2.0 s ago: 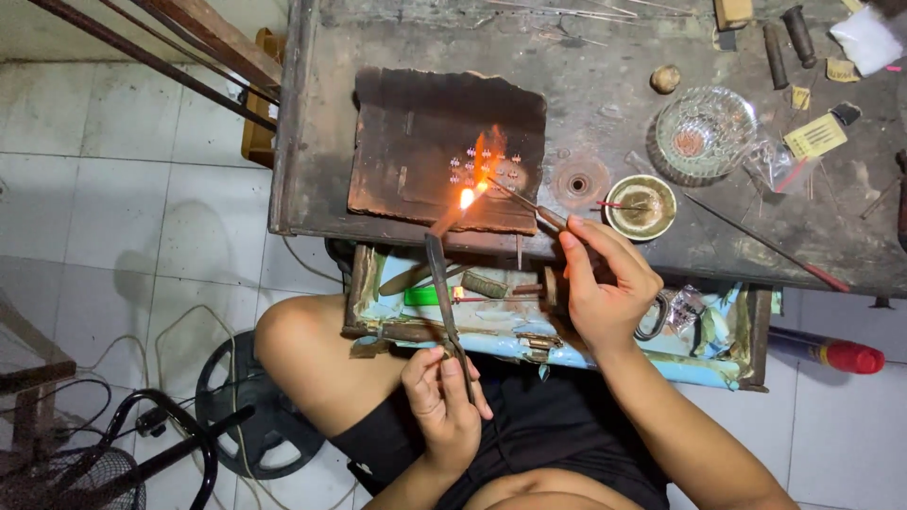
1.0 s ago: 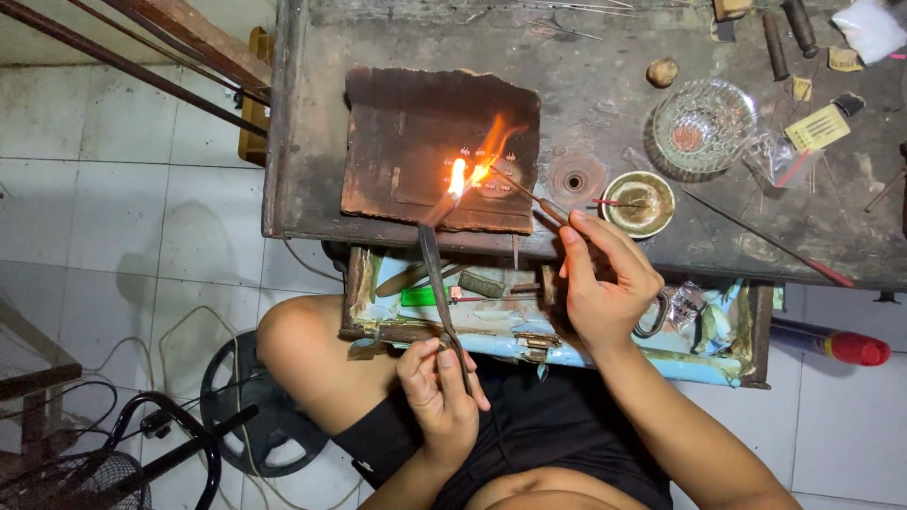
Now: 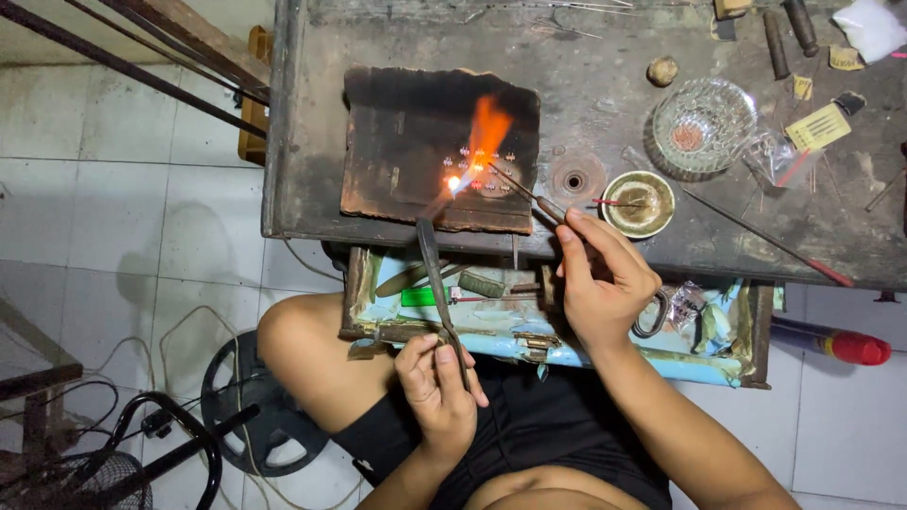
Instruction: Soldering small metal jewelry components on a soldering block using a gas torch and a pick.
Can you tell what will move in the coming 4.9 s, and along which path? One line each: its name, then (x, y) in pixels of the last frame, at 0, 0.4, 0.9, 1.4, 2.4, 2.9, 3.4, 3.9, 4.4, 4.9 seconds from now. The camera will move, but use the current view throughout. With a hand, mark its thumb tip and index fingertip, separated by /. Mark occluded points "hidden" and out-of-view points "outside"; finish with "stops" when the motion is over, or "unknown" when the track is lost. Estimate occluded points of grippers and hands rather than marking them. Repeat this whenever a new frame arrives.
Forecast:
gas torch with dark bent neck: (439, 295) (441, 286) (445, 281) (443, 278) (444, 278) (436, 285) (445, 313) (451, 321) (447, 327) (440, 323)
soldering pick with wooden handle: (543, 204) (542, 202) (543, 198) (543, 197) (547, 199) (548, 198) (547, 202) (556, 213) (559, 219) (555, 221)
left hand: (446, 356)/(439, 342) (447, 349)/(438, 338) (451, 342)/(445, 328) (450, 341)/(443, 328) (449, 340)/(442, 326) (443, 348)/(435, 338) (455, 372)/(446, 358) (457, 381)/(452, 367) (458, 391)/(452, 377) (450, 386)/(444, 372)
right hand: (567, 228)/(571, 218) (566, 226)/(570, 216) (564, 223)/(568, 212) (564, 223)/(568, 212) (567, 226)/(572, 214) (566, 226)/(573, 215) (568, 228)/(574, 217) (583, 236)/(588, 230) (588, 241)/(593, 235) (581, 237)/(585, 231)

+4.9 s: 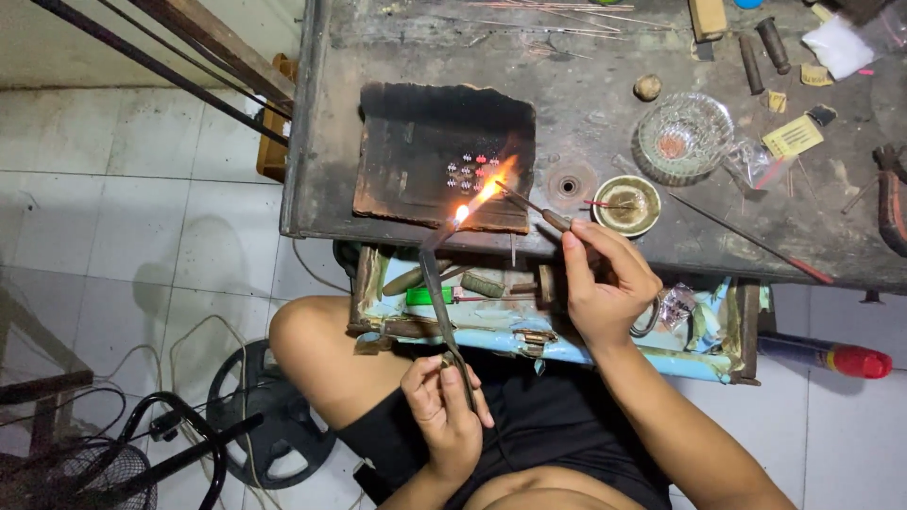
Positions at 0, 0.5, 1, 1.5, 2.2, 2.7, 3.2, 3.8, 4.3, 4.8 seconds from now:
gas torch with dark bent neck: (442, 317) (445, 315) (443, 317) (444, 315) (443, 308) (448, 302) (448, 306) (448, 308) (449, 302) (450, 293)
left hand: (450, 377)/(445, 363) (451, 375)/(445, 360) (451, 377)/(444, 364) (450, 373)/(442, 362) (448, 366)/(442, 355) (452, 362)/(447, 348) (450, 365)/(445, 351) (451, 365)/(445, 352) (453, 360)/(448, 346) (454, 349)/(447, 338)

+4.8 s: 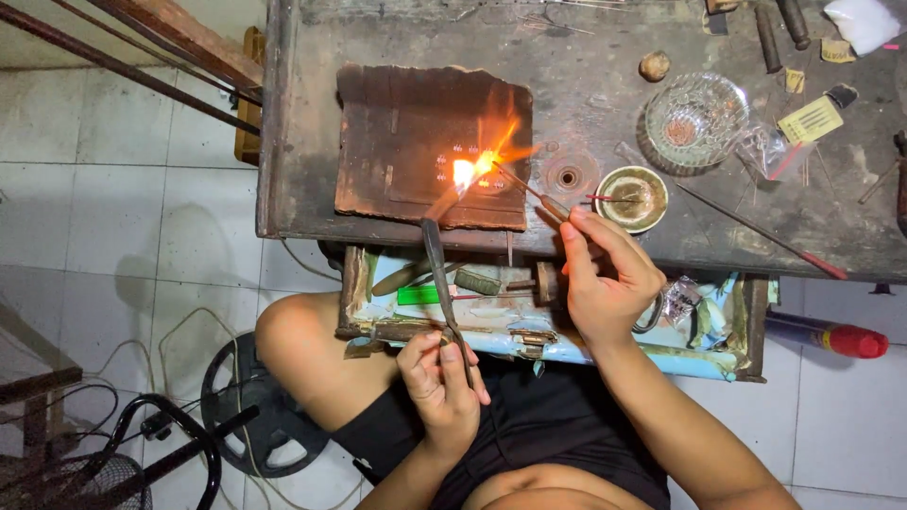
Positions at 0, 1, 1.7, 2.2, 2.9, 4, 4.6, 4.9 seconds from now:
gas torch with dark bent neck: (444, 293) (442, 282) (449, 275) (447, 276) (443, 276) (452, 269) stops
left hand: (450, 353)/(442, 342) (448, 344)/(441, 333) (452, 338)/(448, 325) (451, 339)/(446, 325) (447, 339)/(440, 327) (452, 332)/(447, 321) stops

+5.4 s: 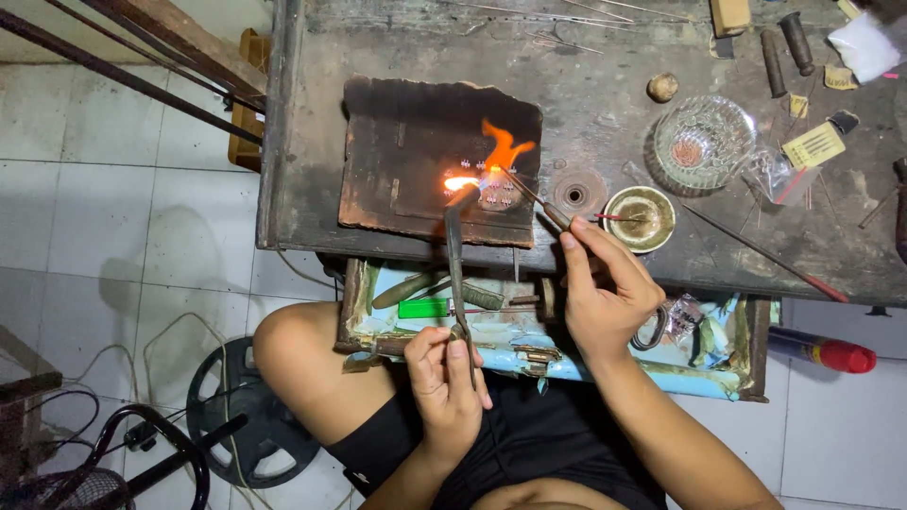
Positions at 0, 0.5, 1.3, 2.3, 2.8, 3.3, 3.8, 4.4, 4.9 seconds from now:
gas torch with dark bent neck: (456, 285) (453, 296) (471, 342) (455, 329) (455, 326) (454, 327) (462, 322) stops
soldering pick with wooden handle: (550, 211) (561, 211) (588, 226) (577, 237) (574, 236) stops
left hand: (456, 350)/(452, 336) (455, 360)/(450, 348) (477, 408)/(470, 393) (463, 396)/(456, 382) (462, 391)/(455, 378) stops
right hand: (571, 234)/(577, 225) (579, 237)/(587, 226) (609, 253)/(618, 237) (601, 256)/(605, 246) stops

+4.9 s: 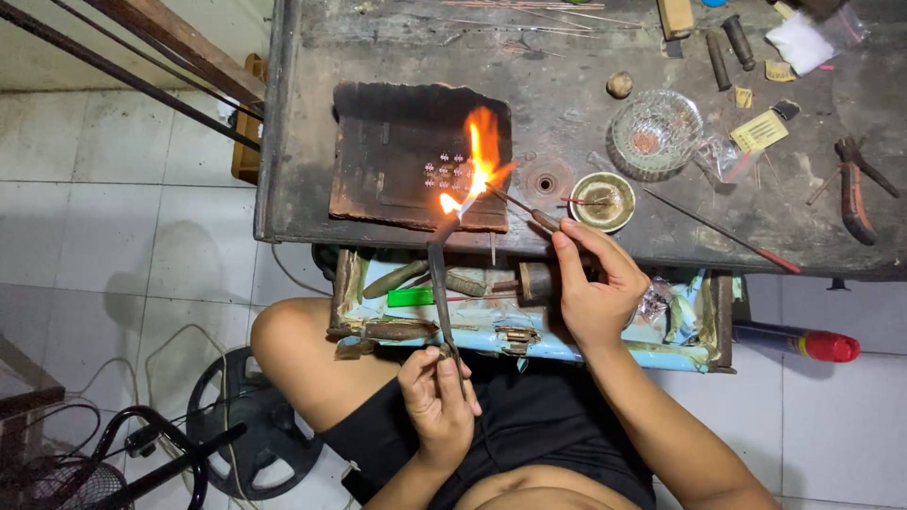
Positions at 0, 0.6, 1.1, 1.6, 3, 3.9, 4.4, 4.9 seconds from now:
gas torch with dark bent neck: (442, 306) (448, 300) (448, 299) (449, 292) (449, 284) (448, 274) (445, 270) (443, 281)
left hand: (447, 369)/(439, 358) (452, 360)/(446, 347) (450, 361)/(444, 349) (452, 353)/(446, 341) (451, 345)/(447, 332) (451, 336)/(444, 323) (448, 333)/(443, 319) (448, 344)/(440, 333)

